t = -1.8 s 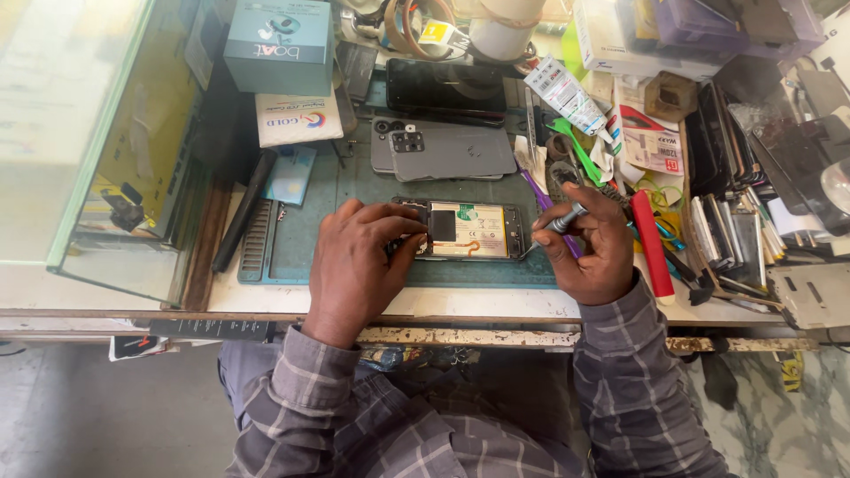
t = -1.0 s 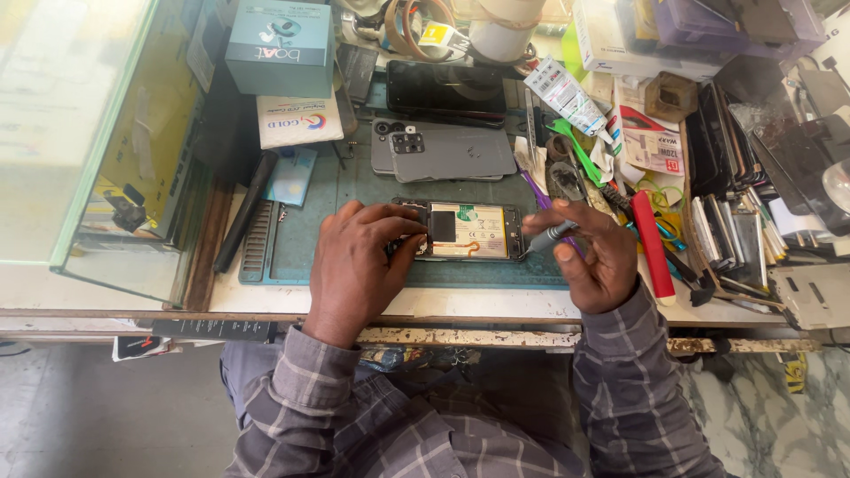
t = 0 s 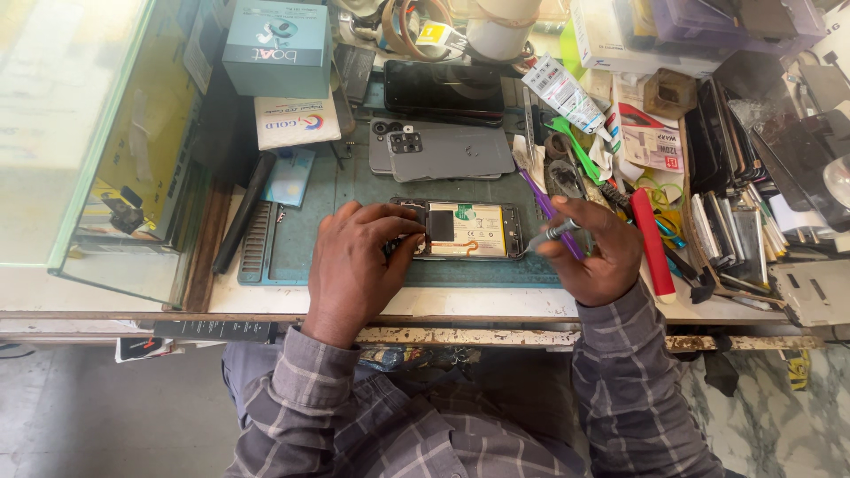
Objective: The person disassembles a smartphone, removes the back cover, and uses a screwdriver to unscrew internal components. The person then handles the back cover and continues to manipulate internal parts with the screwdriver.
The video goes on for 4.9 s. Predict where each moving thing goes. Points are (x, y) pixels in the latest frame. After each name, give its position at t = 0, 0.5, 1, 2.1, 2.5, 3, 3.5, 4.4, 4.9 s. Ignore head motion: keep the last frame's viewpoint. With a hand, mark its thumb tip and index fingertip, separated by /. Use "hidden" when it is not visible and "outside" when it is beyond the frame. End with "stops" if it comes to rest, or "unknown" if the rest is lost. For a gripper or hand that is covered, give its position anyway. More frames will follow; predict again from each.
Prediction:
silver-grey precision screwdriver: (547, 235) (547, 232) (550, 233) (554, 230) (537, 214) (479, 228) (469, 233) (549, 232) (540, 233)
left hand: (417, 238)/(416, 230) (418, 238)/(417, 230) (417, 238)/(417, 230) (418, 240)/(420, 232) (421, 242)/(424, 236) (422, 245)/(424, 234) (422, 247)/(424, 236) (433, 255)/(423, 229) (432, 255)/(422, 231)
right hand: (536, 246)/(558, 200) (539, 242)/(553, 196) (533, 240)/(560, 198) (535, 239)/(565, 190) (523, 229)/(573, 171) (471, 243)/(500, 190) (464, 248)/(484, 198) (536, 235)/(565, 192) (541, 241)/(555, 192)

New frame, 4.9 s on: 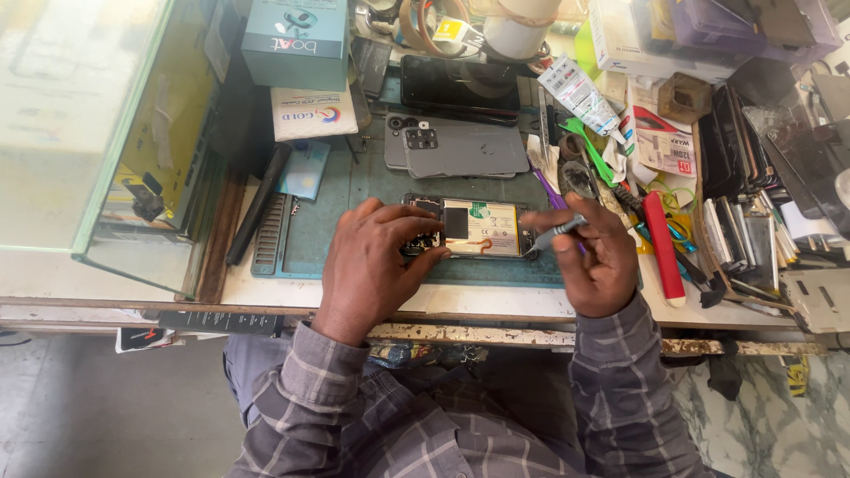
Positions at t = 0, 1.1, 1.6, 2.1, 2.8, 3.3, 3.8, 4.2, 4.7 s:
silver-grey precision screwdriver: (555, 234) (561, 236) (558, 235) (555, 231) (560, 235) (561, 237) (583, 177) (541, 100) (531, 108)
right hand: (556, 242)/(571, 193) (548, 237)/(575, 192) (551, 244)/(569, 206) (536, 237)/(569, 189) (545, 234)/(575, 194) (540, 240)/(573, 197) (562, 182)/(602, 127) (516, 105)/(541, 51) (514, 116)/(536, 68)

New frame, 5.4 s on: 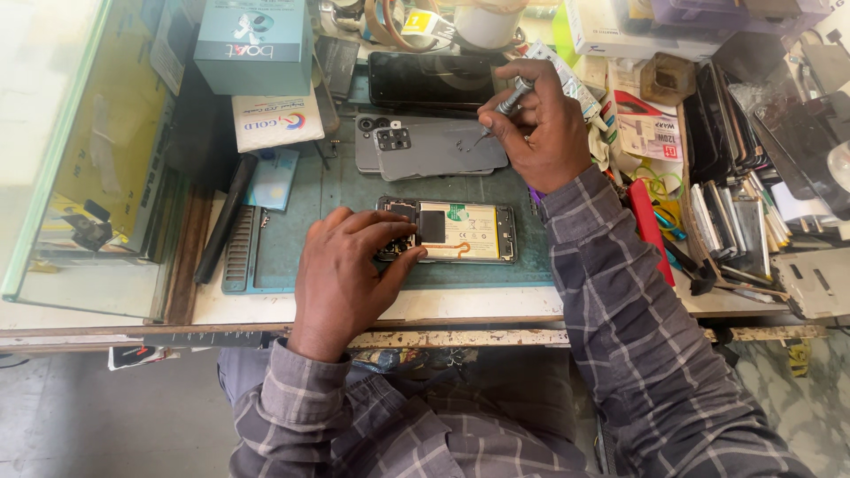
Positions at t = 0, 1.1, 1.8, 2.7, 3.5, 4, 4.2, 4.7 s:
silver-grey precision screwdriver: (505, 108) (507, 108) (505, 108) (464, 159) (439, 184) stops
left hand: (419, 251)/(408, 232) (420, 251)/(409, 232) (419, 251)/(408, 232) (413, 250)/(404, 230) (403, 245)/(400, 238) (394, 235)/(394, 231) stops
right hand: (486, 115)/(506, 72) (486, 115)/(507, 71) (485, 114)/(507, 70) (453, 173)/(459, 118) (431, 205)/(429, 149) (435, 194)/(435, 140) (436, 195)/(438, 140) (437, 198)/(440, 145)

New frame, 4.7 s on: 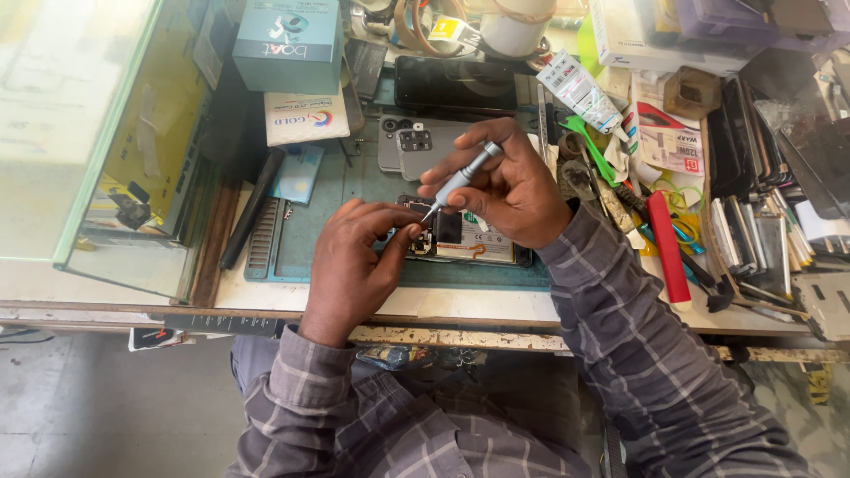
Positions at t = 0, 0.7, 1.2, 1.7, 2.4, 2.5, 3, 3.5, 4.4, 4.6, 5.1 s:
silver-grey precision screwdriver: (461, 179) (556, 160) (554, 173) (547, 181) (548, 185) (551, 179) (554, 177) (548, 175) (556, 132) (528, 97) (509, 112)
left hand: (413, 229)/(417, 222) (421, 235)/(419, 220) stops
right hand: (457, 195)/(462, 143) (536, 168)/(560, 119) (535, 181)/(554, 138) (542, 194)/(545, 146) (538, 182)/(549, 145) (534, 181)/(548, 138) (532, 181)/(553, 137) (541, 183)/(551, 135) (544, 131)/(571, 74) (513, 107)/(534, 49) (492, 119)/(508, 75)

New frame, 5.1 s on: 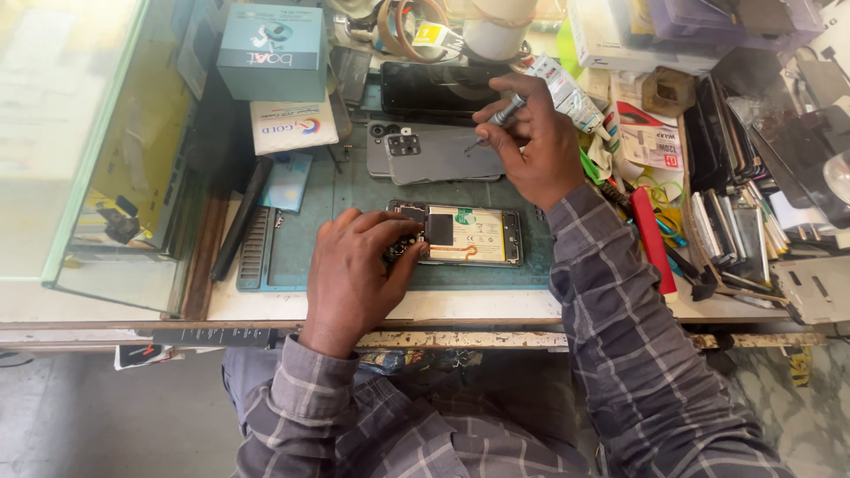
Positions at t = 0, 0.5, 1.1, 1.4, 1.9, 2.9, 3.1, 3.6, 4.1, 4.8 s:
silver-grey precision screwdriver: (499, 119) (501, 121) (505, 116) (502, 117) (519, 124) (504, 199) (508, 195) (505, 191) (460, 193) (457, 193)
left hand: (421, 245)/(414, 229) (421, 247)/(415, 231) (423, 246)/(416, 230) (423, 247)/(416, 231) (421, 246)/(414, 230) (421, 247)/(414, 231) (421, 248)/(414, 232) (421, 248)/(414, 233) (430, 262)/(423, 241) (414, 240)/(411, 235)
right hand: (483, 127)/(498, 84) (485, 128)/(504, 84) (488, 123)/(508, 80) (488, 124)/(506, 82) (503, 124)/(521, 82) (488, 207)/(472, 172) (492, 204)/(477, 167) (491, 200)/(477, 160) (455, 203)/(456, 160) (457, 207)/(467, 167)

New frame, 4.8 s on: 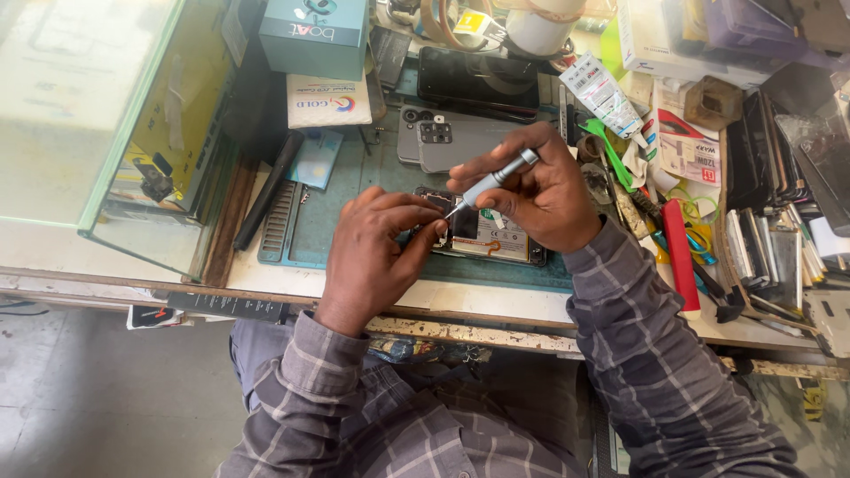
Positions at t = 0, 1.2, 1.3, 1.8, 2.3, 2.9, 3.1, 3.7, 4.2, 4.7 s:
silver-grey precision screwdriver: (490, 182) (486, 180) (487, 178) (486, 187) (470, 205) (468, 212) (462, 221) (459, 217) stops
left hand: (441, 226)/(437, 221) (433, 216)/(430, 214) (432, 216)/(432, 211) (412, 194)/(420, 181) (397, 190)/(410, 178) (400, 189)/(411, 180) (401, 189)/(413, 180) (403, 192)/(413, 183) stops
right hand: (488, 196)/(503, 156) (482, 197)/(498, 151) (482, 197)/(500, 153) (473, 210)/(484, 148) (458, 228)/(457, 176) (461, 234)/(450, 185) (476, 231)/(461, 193) (458, 233)/(447, 188) (457, 236)/(447, 181) (454, 237)/(440, 184)

